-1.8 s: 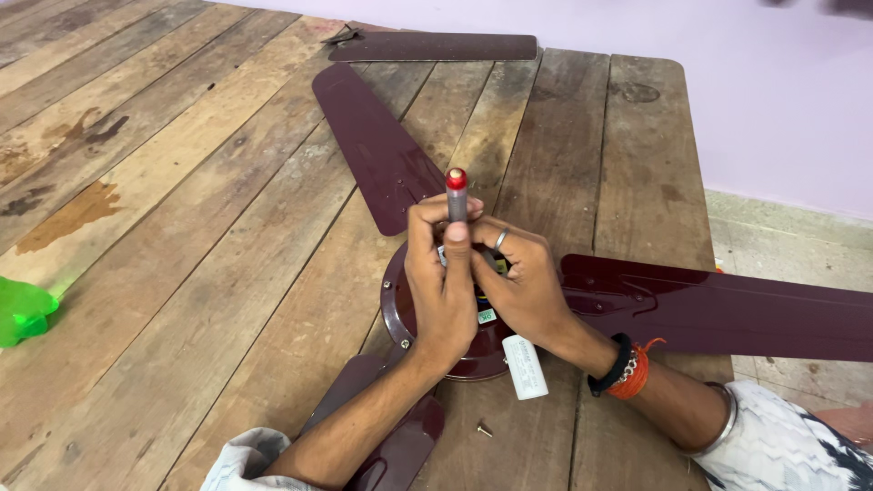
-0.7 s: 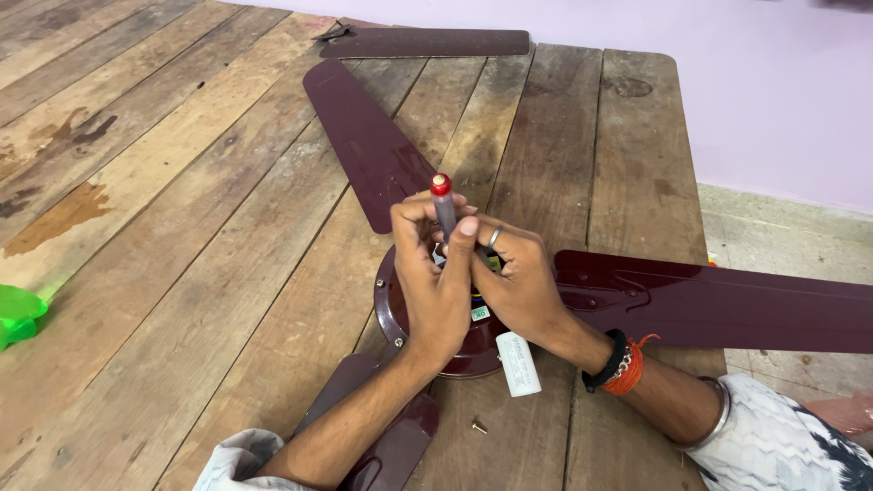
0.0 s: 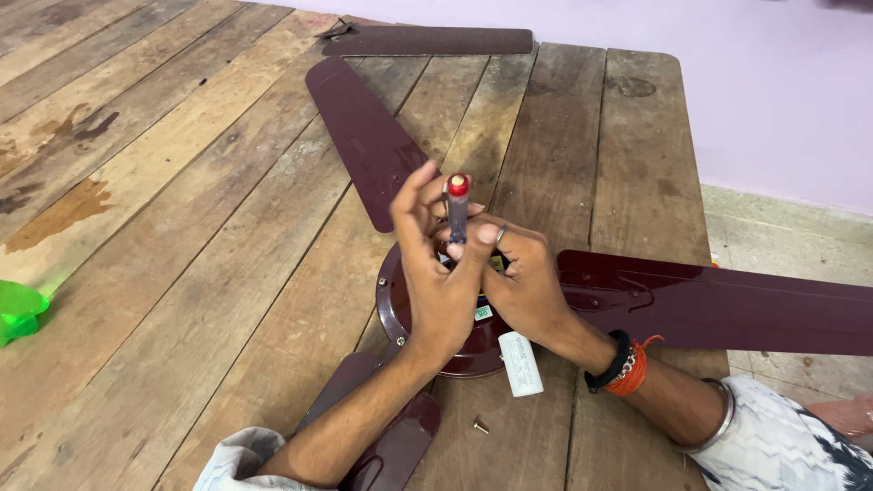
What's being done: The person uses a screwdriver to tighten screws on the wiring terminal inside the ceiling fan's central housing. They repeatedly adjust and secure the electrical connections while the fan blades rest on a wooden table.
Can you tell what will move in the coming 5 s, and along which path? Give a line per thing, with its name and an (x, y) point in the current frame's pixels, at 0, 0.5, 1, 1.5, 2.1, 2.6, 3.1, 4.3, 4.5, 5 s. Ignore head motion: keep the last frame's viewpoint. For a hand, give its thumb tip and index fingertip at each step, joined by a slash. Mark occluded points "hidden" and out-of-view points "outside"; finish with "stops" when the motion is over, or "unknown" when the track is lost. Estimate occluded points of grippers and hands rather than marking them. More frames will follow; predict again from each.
clear tester screwdriver with red cap: (457, 221) (459, 219) (452, 207) (455, 208) (457, 213) (547, 179) (475, 225) (554, 172) (549, 178) (516, 213)
white terminal block with wires: hidden hidden hidden hidden hidden (486, 311) (486, 311) (519, 296) (518, 298) (514, 304)
left hand: (484, 230)/(439, 182) (484, 216)/(463, 206) (465, 216)/(460, 206) (456, 221)/(470, 189) (444, 226)/(477, 186) (474, 240)/(479, 195) (453, 230)/(467, 217) (490, 312)/(532, 278) (510, 313)/(533, 290) (495, 317)/(524, 291)
right hand: (455, 248)/(447, 234) (464, 246)/(453, 238) (462, 246)/(451, 231) (463, 247)/(452, 231) (460, 246)/(449, 236) (507, 226)/(501, 211) (482, 274)/(481, 263) (536, 224)/(535, 217) (526, 226)/(527, 220) (522, 226)/(524, 213)

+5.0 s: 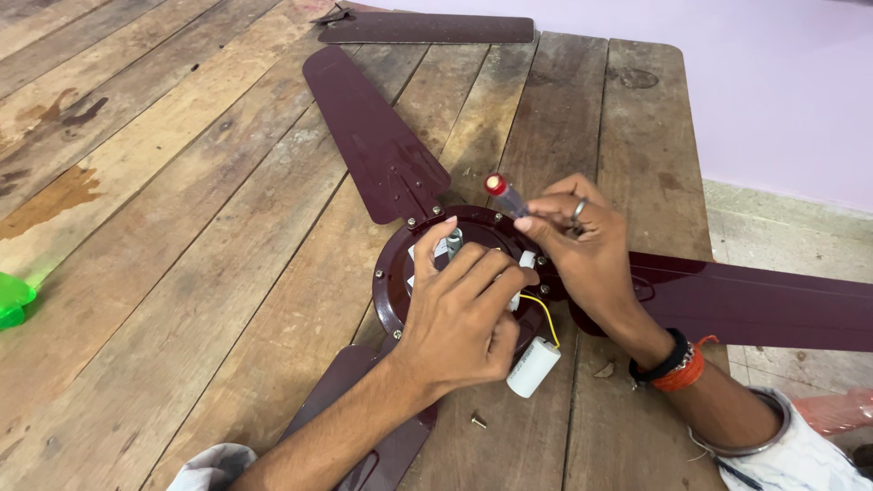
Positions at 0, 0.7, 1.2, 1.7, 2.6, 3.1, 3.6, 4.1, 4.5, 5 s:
clear tester screwdriver with red cap: (516, 207) (575, 267) (566, 272) (567, 263) (568, 260) (566, 268) (567, 266) (560, 265) stops
white cylindrical capacitor with yellow wire: (533, 367) (552, 336) (542, 351) (559, 328) stops
white terminal block with wires: (514, 300) (511, 282) (506, 293) (511, 279) (510, 285) (510, 282) (513, 280) (507, 280) stops
left hand: (494, 314)/(524, 287) (488, 271)/(507, 246) (489, 265)/(507, 239) (488, 255)/(492, 240) (497, 259)/(492, 246) (494, 261)/(489, 253) (495, 256)/(494, 244) (490, 254)/(483, 246) (472, 243)/(481, 240) (487, 261)/(481, 255)
right hand: (522, 221)/(524, 208) (543, 223)/(550, 206) (504, 269)/(500, 273) (511, 250)/(509, 252) (509, 255)/(507, 264) (508, 259)/(510, 264) (509, 256)/(510, 260) (501, 258)/(501, 264) (503, 258)/(501, 263) (499, 265)/(498, 270)

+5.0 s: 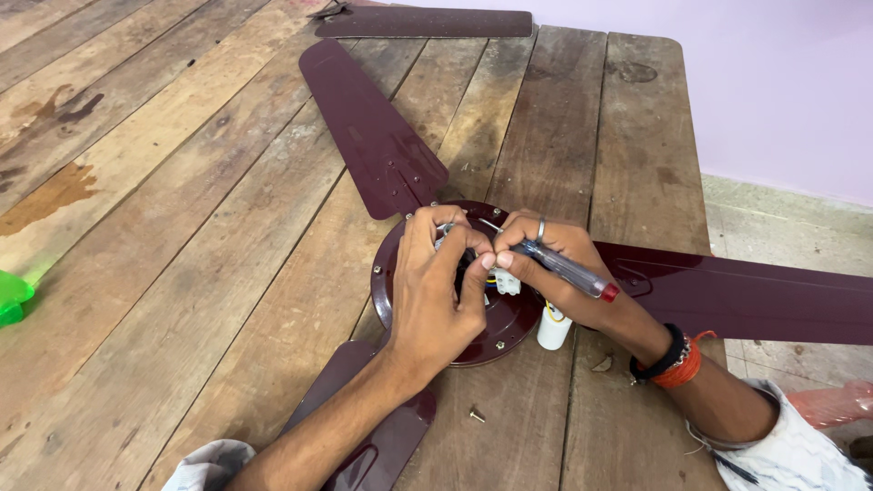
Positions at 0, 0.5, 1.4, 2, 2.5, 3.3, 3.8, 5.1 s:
clear tester screwdriver with red cap: (557, 263) (556, 260) (557, 271) (558, 270) (552, 276) (548, 278) (545, 291) (545, 292)
white cylindrical capacitor with yellow wire: (554, 327) (554, 331) (554, 335) (554, 341) (554, 338) (551, 342) stops
left hand: (487, 257)/(480, 251) (485, 258)/(477, 254) (484, 255)/(484, 251) (483, 266)/(489, 257) (487, 271)/(488, 259) (491, 266)/(484, 260) (465, 289)/(469, 263) (480, 275)/(465, 277)
right hand: (499, 262)/(498, 267) (496, 263)/(483, 264) (487, 275)/(484, 269) (491, 277)/(494, 276) (487, 284)/(496, 279) (500, 277)/(503, 278) (491, 276)/(499, 270) (499, 272)/(499, 264)

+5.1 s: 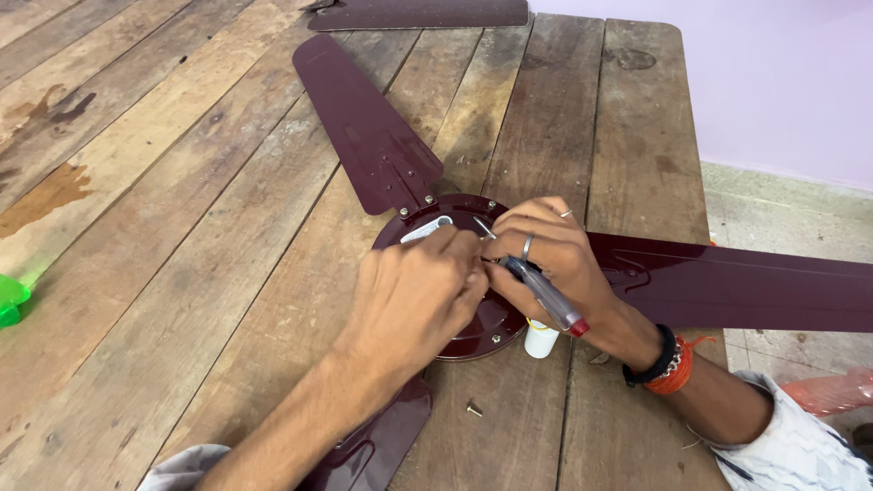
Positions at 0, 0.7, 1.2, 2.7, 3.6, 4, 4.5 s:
left hand: (471, 269)/(456, 271) (461, 272)/(471, 250) (466, 272)/(461, 261) stops
right hand: (491, 266)/(490, 257) (498, 269)/(499, 259) (495, 267)/(494, 259) (494, 270)/(506, 267) (494, 267)/(493, 258) (486, 270)/(492, 261) (499, 268)/(499, 263)

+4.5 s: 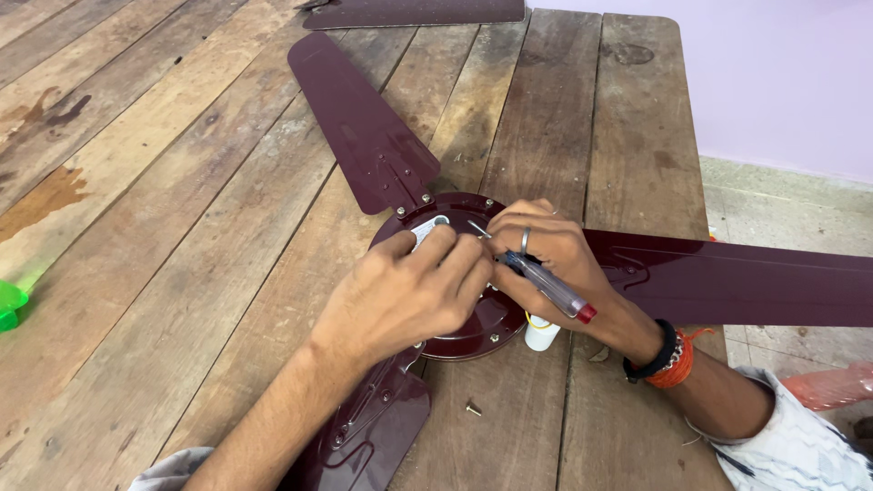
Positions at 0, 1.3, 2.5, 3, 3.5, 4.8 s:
clear tester screwdriver with red cap: (540, 277) (540, 278) (538, 294) (541, 286) (537, 291) (544, 297)
left hand: (462, 270)/(460, 259) (453, 271)/(455, 259) (444, 261)/(456, 248) (456, 276)/(466, 260) (466, 270)/(456, 258) (458, 277)/(458, 266)

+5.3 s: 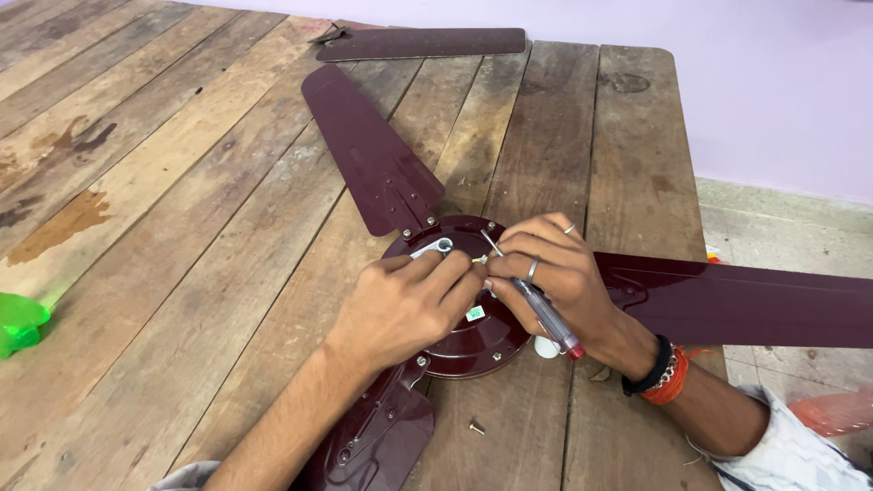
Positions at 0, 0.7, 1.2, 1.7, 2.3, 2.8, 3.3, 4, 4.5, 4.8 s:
left hand: (462, 291)/(464, 277) (467, 280)/(464, 274) (453, 292)/(462, 273) (472, 289)/(463, 295) (438, 294)/(461, 275) (463, 297)/(460, 286) (455, 291)/(460, 280) (474, 278)/(473, 272) (464, 277)/(482, 256) (478, 282)/(488, 255)

